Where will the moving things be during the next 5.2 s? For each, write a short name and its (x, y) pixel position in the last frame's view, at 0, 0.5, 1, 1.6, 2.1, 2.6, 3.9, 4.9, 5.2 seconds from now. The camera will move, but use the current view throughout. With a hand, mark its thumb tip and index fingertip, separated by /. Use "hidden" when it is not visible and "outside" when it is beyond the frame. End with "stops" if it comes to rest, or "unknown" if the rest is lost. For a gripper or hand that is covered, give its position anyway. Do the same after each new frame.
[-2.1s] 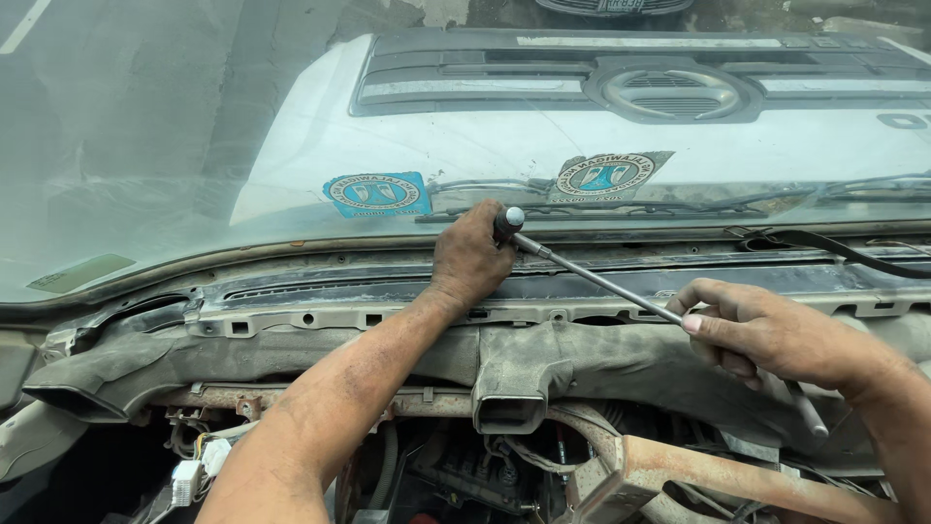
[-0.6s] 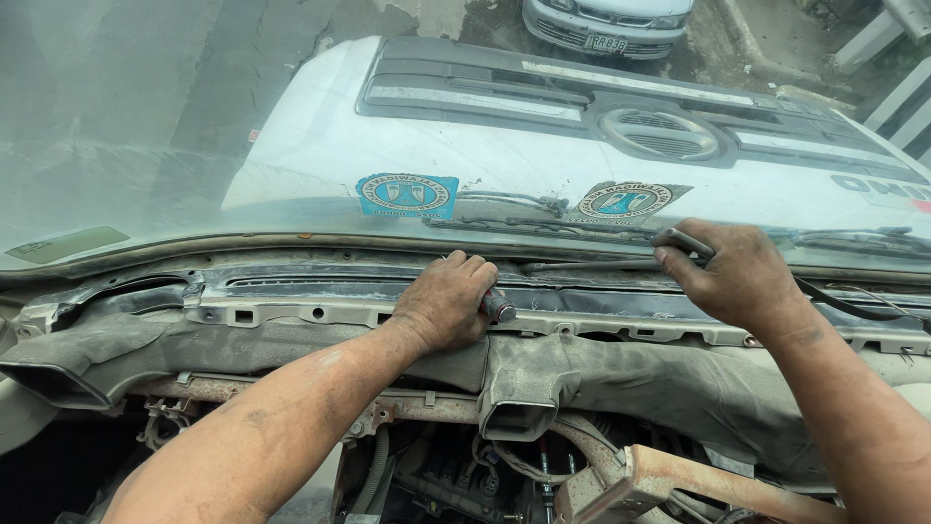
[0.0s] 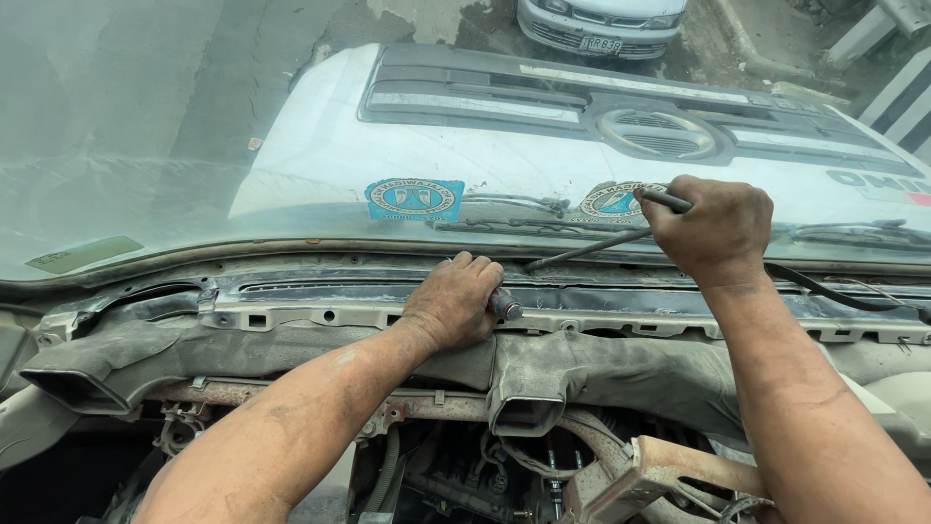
metal T-handle socket wrench: (626, 237) (639, 246) (637, 251) (637, 242) (625, 243) (638, 245) (635, 249) (637, 253) (647, 253)
red and black flathead screwdriver: (502, 304) (504, 306) (489, 295) (486, 294) (488, 297) (491, 304) stops
left hand: (494, 306)/(495, 285) (499, 311)/(500, 287) (512, 296)/(499, 281) (510, 296)/(497, 281) (510, 298)/(498, 282) stops
right hand: (641, 194)/(670, 217) (670, 206)/(695, 225) (654, 232)/(686, 255) (678, 187)/(692, 230) (673, 203)/(692, 236) (681, 190)/(699, 232) (662, 226)/(691, 242) (665, 211)/(700, 241) (680, 217)/(695, 230)

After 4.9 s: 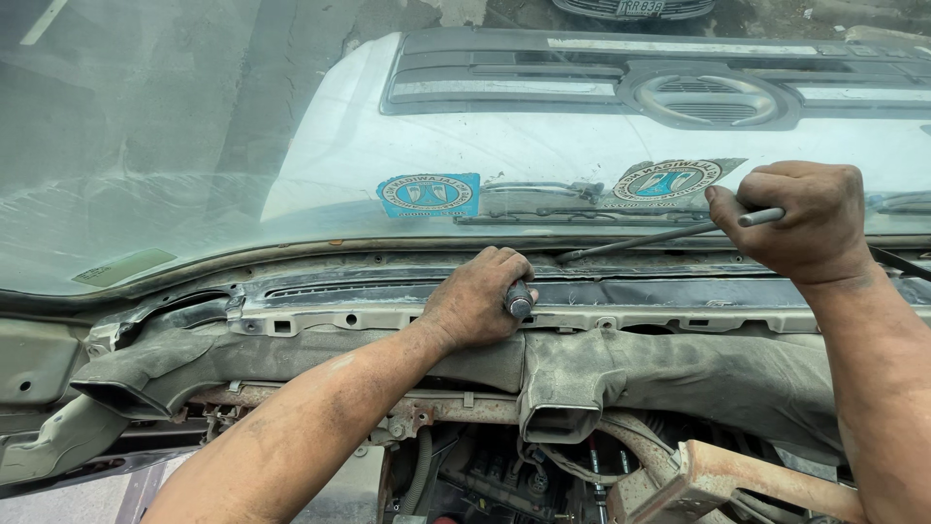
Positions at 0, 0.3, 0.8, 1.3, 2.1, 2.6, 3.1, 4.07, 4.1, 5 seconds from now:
metal T-handle socket wrench: (672, 234) (685, 233) (684, 249) (682, 255) (689, 231) (683, 248) (683, 231) (674, 230) (673, 224) (655, 221)
right hand: (703, 185)/(746, 217) (722, 190)/(741, 204) (705, 241)/(722, 253) (697, 219)/(696, 241) (743, 200)/(784, 209) (721, 231)/(765, 234) (718, 234)/(729, 226) (729, 224)/(724, 203) (735, 210)/(726, 188) (706, 206)/(677, 211)

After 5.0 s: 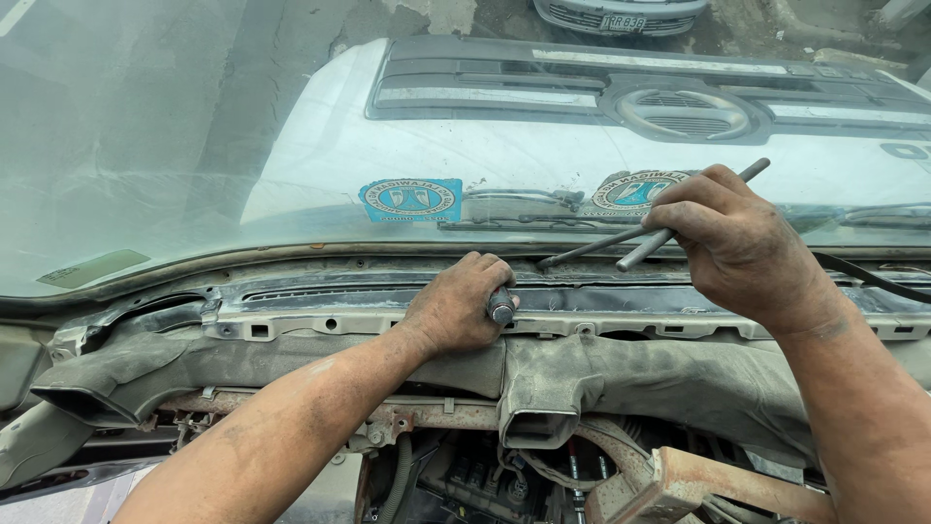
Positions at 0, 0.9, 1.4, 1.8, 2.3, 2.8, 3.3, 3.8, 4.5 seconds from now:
metal T-handle socket wrench: (628, 234) (628, 232) (638, 240) (621, 222) (648, 234) (645, 229) (658, 191) (655, 169) (579, 233)
red and black flathead screwdriver: (500, 306) (500, 305) (500, 306) (499, 303) (506, 306) (511, 310) (511, 310) (607, 267) (716, 250)
left hand: (513, 301)/(506, 288) (512, 303)/(507, 286) (512, 304)/(506, 288) (509, 305)/(505, 283) (523, 313)/(508, 287) (589, 266)/(588, 175) (625, 195)/(611, 168) (631, 197)/(608, 195) (664, 202)/(648, 208)
right hand: (676, 222)/(648, 226) (675, 199)/(674, 204) (679, 212)/(686, 216) (652, 193)/(645, 189) (692, 205)/(687, 196) (682, 212)/(682, 200) (685, 213)/(671, 182) (648, 236)/(655, 246) (766, 257)/(778, 242)

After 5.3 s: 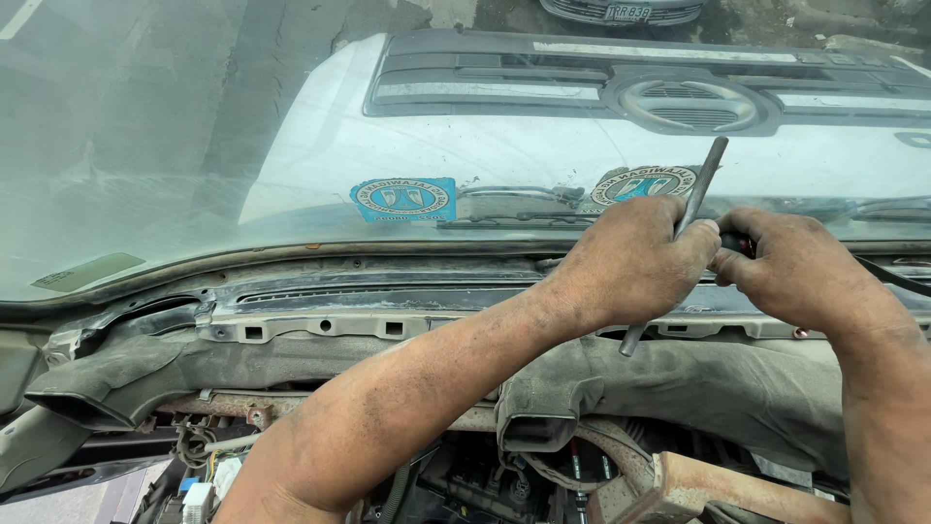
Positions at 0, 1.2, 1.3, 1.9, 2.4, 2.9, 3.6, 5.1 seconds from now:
metal T-handle socket wrench: (681, 227) (614, 222) (604, 216) (596, 216) (594, 222) (612, 232) (737, 250) (688, 256)
red and black flathead screwdriver: (732, 242) (637, 248) (614, 261) (606, 266) (636, 272) (625, 272) hidden hidden
left hand: (713, 230)/(696, 255) (640, 229)/(622, 255) (634, 223)/(614, 248) (620, 223)/(603, 254) (620, 226)/(597, 263) (632, 243)/(599, 274) (673, 283)/(663, 294) (703, 275)/(649, 271)
right hand: (714, 255)/(726, 246) (609, 257)/(628, 266) (613, 254)/(631, 256) (614, 256)/(627, 265) (649, 275)/(669, 271) (637, 276)/(655, 264) (635, 282)/(645, 271) (654, 276)/(669, 274)

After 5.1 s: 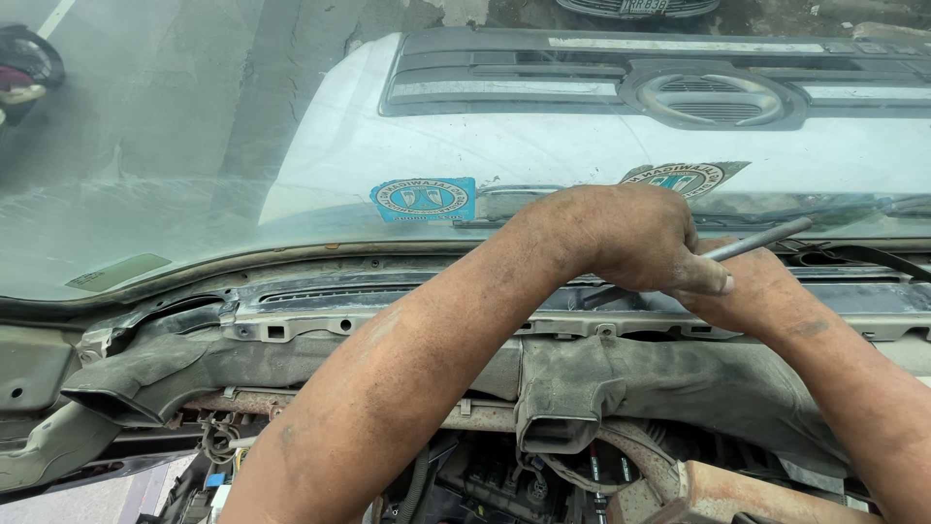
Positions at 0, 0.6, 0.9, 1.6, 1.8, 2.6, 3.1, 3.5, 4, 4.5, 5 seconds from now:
metal T-handle socket wrench: (707, 259) (723, 221) (663, 266) (666, 252) (642, 266) (585, 264) (590, 266) (638, 275) (590, 245) (623, 240) (607, 251)
red and black flathead screwdriver: hidden (724, 343) outside outside hidden hidden hidden hidden hidden hidden hidden
left hand: (723, 279)/(666, 274) (774, 230)/(710, 244) (802, 258)/(748, 265) (753, 236)/(700, 252) (747, 237)/(683, 268) (545, 269)/(557, 261) (545, 276)/(565, 265) (550, 275)/(564, 265) (566, 278)/(558, 268) stops
right hand: (670, 280)/(685, 278) (747, 355)/(731, 332) outside outside outside (581, 263)/(582, 272) (623, 242)/(615, 238) (669, 302)/(675, 291) (626, 246)/(621, 226) (679, 233)/(637, 213) (600, 229)/(652, 254)

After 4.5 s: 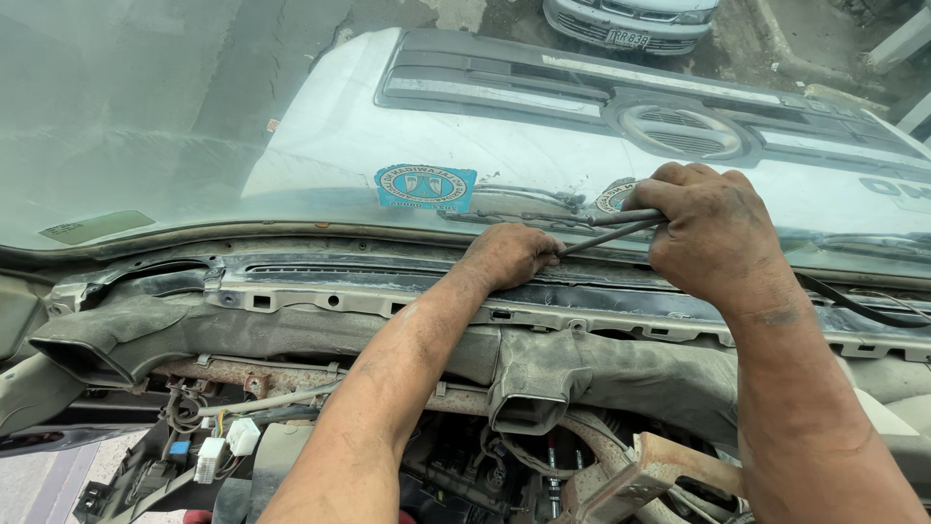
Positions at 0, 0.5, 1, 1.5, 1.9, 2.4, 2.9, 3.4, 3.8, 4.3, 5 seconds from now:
metal T-handle socket wrench: (618, 233) (604, 242) (623, 235) (620, 234) (628, 244) (644, 232) (635, 247) (636, 240) (629, 239) (642, 254) (632, 250)
left hand: (559, 263)/(561, 255) (561, 266)/(557, 260) (561, 264)/(555, 257) (564, 262)/(552, 264) (569, 263)/(566, 257) (580, 254)/(580, 249) (570, 260)/(575, 257) (575, 262)/(573, 256) (577, 267)/(571, 262) (570, 263)/(572, 259) (570, 262)/(571, 257)
right hand: (671, 225)/(636, 206) (606, 217)/(649, 241) (694, 217)/(668, 214) (690, 215)/(660, 214) (707, 231)/(681, 226) (690, 217)/(698, 194) (680, 233)/(705, 226) (699, 226)/(681, 220) (695, 213)/(665, 214) (688, 237)/(705, 219) (685, 243)/(686, 213)

